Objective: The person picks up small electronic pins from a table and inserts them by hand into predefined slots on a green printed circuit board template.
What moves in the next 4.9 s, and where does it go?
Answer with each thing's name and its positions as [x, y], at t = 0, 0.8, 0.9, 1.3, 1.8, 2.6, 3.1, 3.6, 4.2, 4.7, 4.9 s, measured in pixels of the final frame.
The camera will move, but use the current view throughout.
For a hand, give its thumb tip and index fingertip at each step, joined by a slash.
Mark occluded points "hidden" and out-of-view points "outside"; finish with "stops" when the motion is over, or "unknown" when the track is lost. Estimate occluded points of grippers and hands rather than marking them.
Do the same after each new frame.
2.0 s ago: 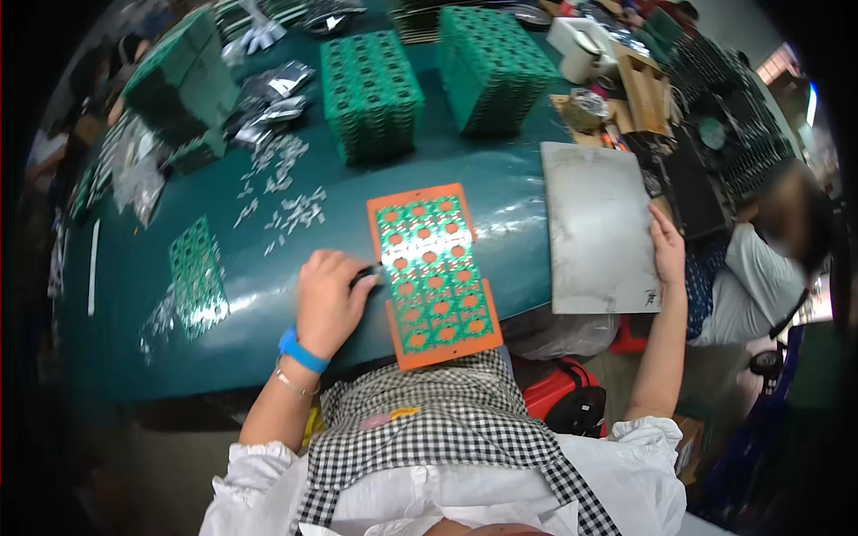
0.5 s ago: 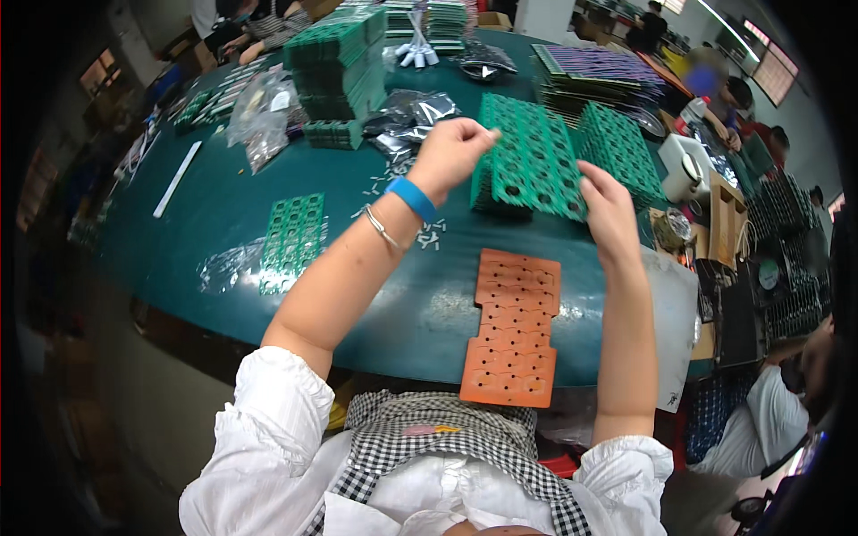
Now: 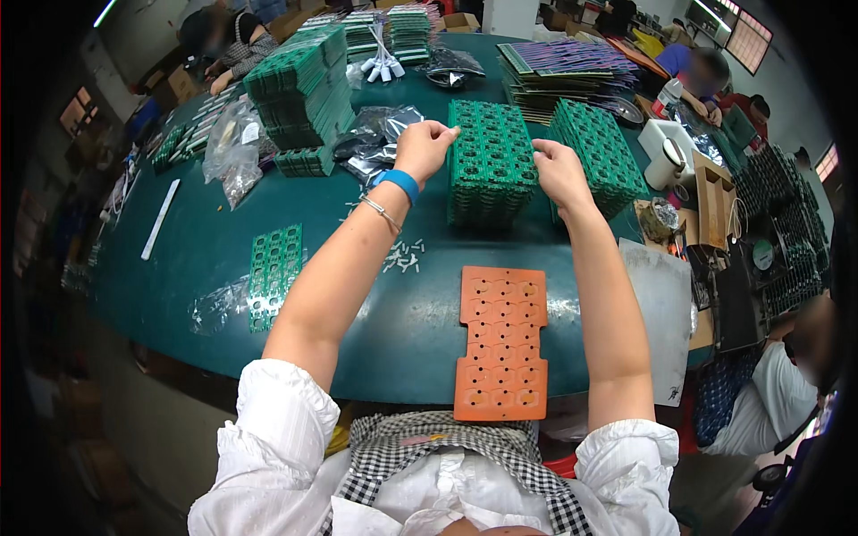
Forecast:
green circuit board panel: [275, 275] [275, 275] [275, 275] [275, 275] [301, 278] [274, 272] [245, 249] [358, 278] [455, 328] [443, 320] [440, 320]
left hand: [460, 129]/[452, 140] [461, 135]/[454, 139] [445, 135]/[438, 136] [315, 198]/[315, 189] [277, 284]/[246, 257] [237, 248]/[233, 250] [208, 234]/[224, 233] [277, 235]/[295, 236] [350, 260]/[364, 265] stops
right hand: [537, 151]/[535, 141] [536, 155]/[537, 147] [532, 162]/[539, 156] [715, 376]/[726, 362] [720, 346]/[735, 340] [722, 341]/[724, 340] [716, 343]/[720, 333] [694, 371]/[693, 370] [712, 367]/[715, 360] [708, 363]/[698, 356] [711, 359]/[697, 353]

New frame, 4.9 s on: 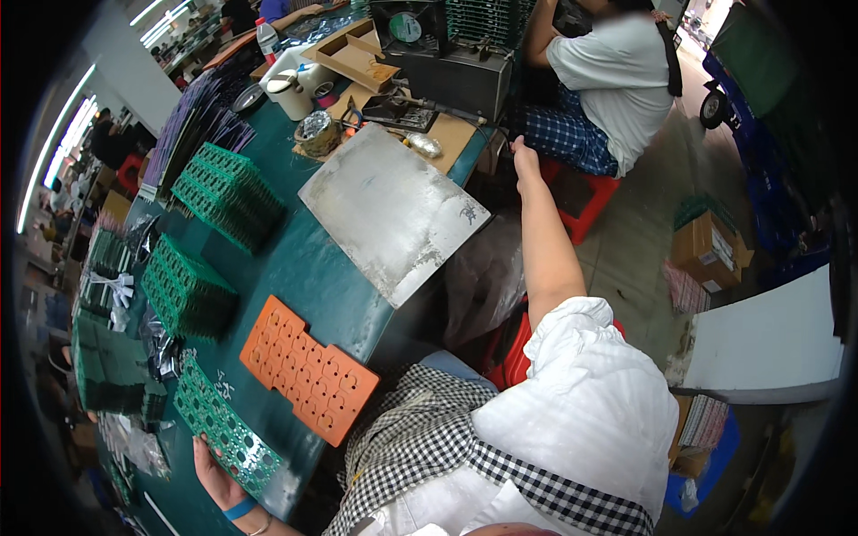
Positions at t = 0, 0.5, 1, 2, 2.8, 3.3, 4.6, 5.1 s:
green circuit board panel: [225, 423] [264, 399] [313, 373] [322, 359] [291, 375] stops
orange board template jig: [306, 370] [306, 370] [311, 370] [320, 358] stops
bunch of small electronic pins: hidden hidden hidden [218, 378] [257, 371] [259, 379] [248, 384] [240, 385]
left hand: [197, 433]/[207, 427] [230, 408]/[231, 396] [293, 375]/[300, 379] [224, 381]/[226, 384] [246, 378]/[242, 360] [254, 377]/[257, 363] [238, 384]/[240, 375] [237, 384]/[219, 373]
right hand: [519, 132]/[506, 143] [522, 130]/[512, 140] [340, 355]/[308, 339] [310, 359]/[273, 344] [265, 367]/[254, 362] [257, 329]/[259, 323] [257, 345]/[250, 339] [252, 339]/[252, 336]

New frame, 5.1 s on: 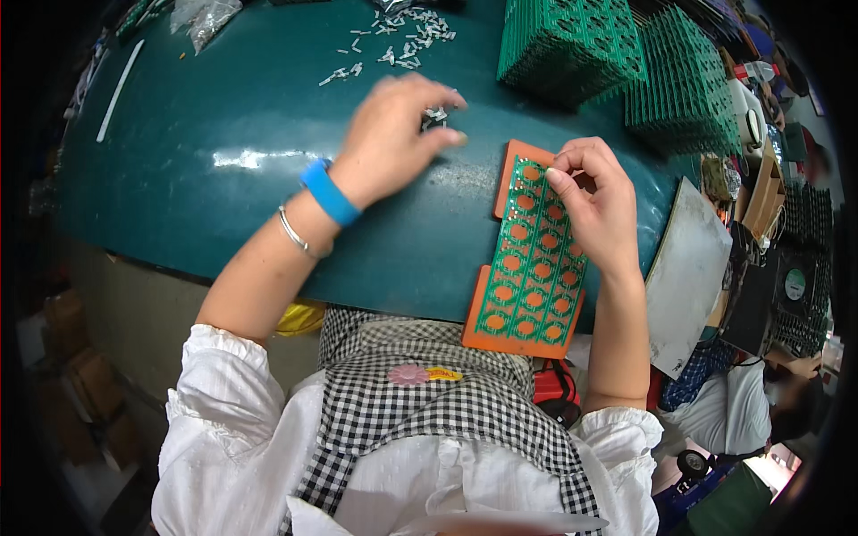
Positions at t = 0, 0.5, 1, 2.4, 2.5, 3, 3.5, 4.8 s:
bunch of small electronic pins: [456, 141] [433, 119] [458, 121] [492, 178] [492, 178] [491, 182] [491, 183] hidden
left hand: [456, 137]/[457, 100] [427, 113]/[420, 110] [456, 118]/[465, 116] [489, 169]/[497, 164] [489, 170]/[499, 164] [487, 174]/[497, 168] [487, 175]/[498, 169] [459, 148]/[450, 123]
right hand: [555, 170]/[560, 170] [544, 188]/[549, 187] [541, 184]/[547, 183] [544, 185]/[550, 185] [543, 185]/[549, 184] [544, 183]/[548, 180] [538, 182]/[544, 179] [552, 199]/[559, 198]

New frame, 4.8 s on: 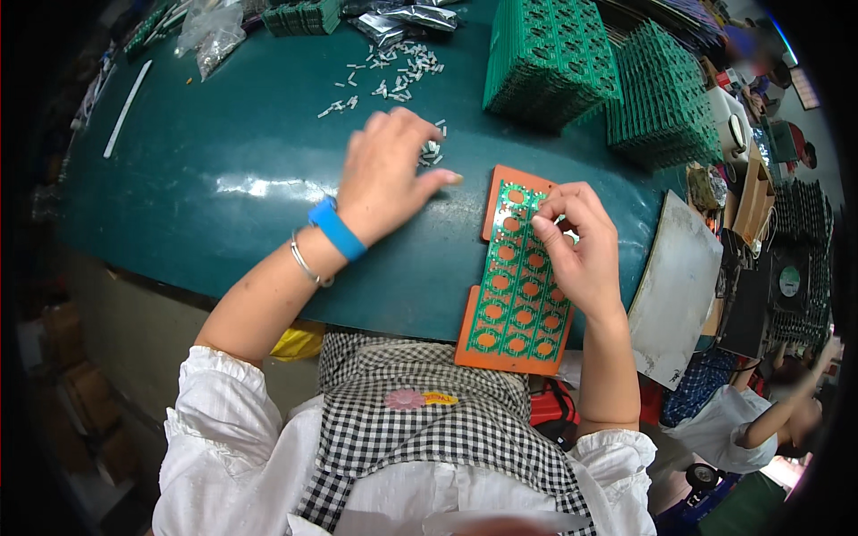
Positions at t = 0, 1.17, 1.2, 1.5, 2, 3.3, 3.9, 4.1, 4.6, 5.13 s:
bunch of small electronic pins: hidden [448, 171] [450, 172] [468, 207] [502, 277] [439, 209] [466, 219] [494, 266] [417, 149] [424, 149]
left hand: [451, 174]/[442, 150] [448, 169]/[450, 165] [448, 170]/[452, 164] [452, 192]/[470, 176] [496, 271]/[515, 220] [433, 201]/[427, 195] [458, 217]/[466, 195] [487, 264]/[500, 234] [414, 153]/[410, 141] [420, 147]/[421, 143]
right hand: [540, 219]/[546, 218] [520, 237]/[530, 233] [520, 237]/[529, 233] [514, 244]/[522, 234] [514, 272]/[517, 260] [524, 267]/[530, 262] [518, 269]/[523, 254] [510, 265]/[514, 254] [524, 284]/[533, 283] [517, 294]/[524, 290]

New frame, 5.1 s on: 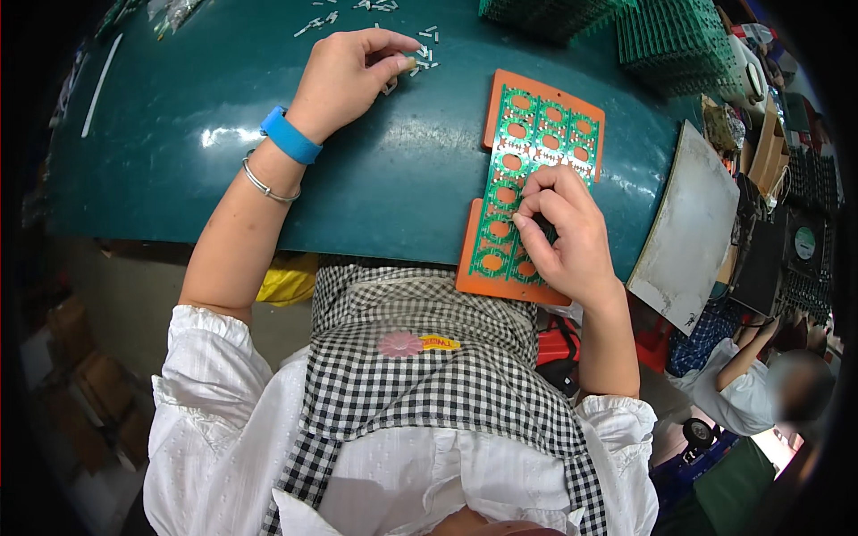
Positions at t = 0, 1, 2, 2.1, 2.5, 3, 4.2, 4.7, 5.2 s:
bunch of small electronic pins: [413, 62] [459, 150] [438, 93] [431, 95] [435, 86] [487, 124] [461, 113] [469, 115] [482, 124]
left hand: [408, 60]/[409, 56] [467, 121]/[485, 125] [442, 63]/[453, 71] [436, 61]/[448, 71] [437, 59]/[453, 72] [491, 103]/[497, 105] [471, 80]/[489, 83] [473, 82]/[497, 85] [483, 92]/[514, 94]
right hand: [527, 218]/[534, 213] [514, 223]/[521, 207] [520, 247]/[529, 246] [517, 245]/[526, 245] [514, 244]/[523, 243] [525, 209]/[536, 188] [571, 109]/[578, 110] [568, 105]/[576, 104] [550, 121]/[555, 104]

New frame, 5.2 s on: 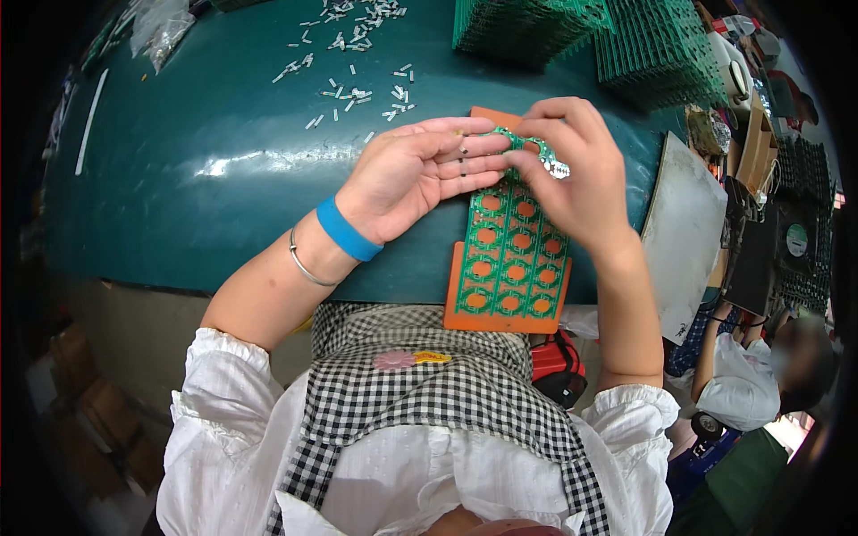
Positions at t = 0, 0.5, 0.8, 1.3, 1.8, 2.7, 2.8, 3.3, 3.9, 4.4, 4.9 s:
bunch of small electronic pins: [463, 159] [479, 161] [475, 167] [471, 158] [468, 156] [464, 144] [458, 141] [470, 151] [481, 168] hidden hidden
left hand: [461, 129]/[493, 126] [482, 143]/[514, 135] [491, 152]/[498, 118] [474, 144]/[487, 124] [473, 141]/[492, 120] [467, 133]/[487, 113] [464, 130]/[482, 107] [476, 137]/[487, 100] [485, 161]/[474, 75] [463, 127]/[469, 95] [420, 95]/[407, 90]
right hand: [528, 153]/[531, 136] [496, 169]/[502, 161] [555, 157]/[559, 154] [553, 163]/[556, 162] [547, 163]/[548, 158] [550, 196]/[561, 195] [549, 196]/[558, 193] [543, 194]/[550, 188] [520, 180]/[525, 160] [552, 197]/[556, 193] [554, 217]/[554, 214]

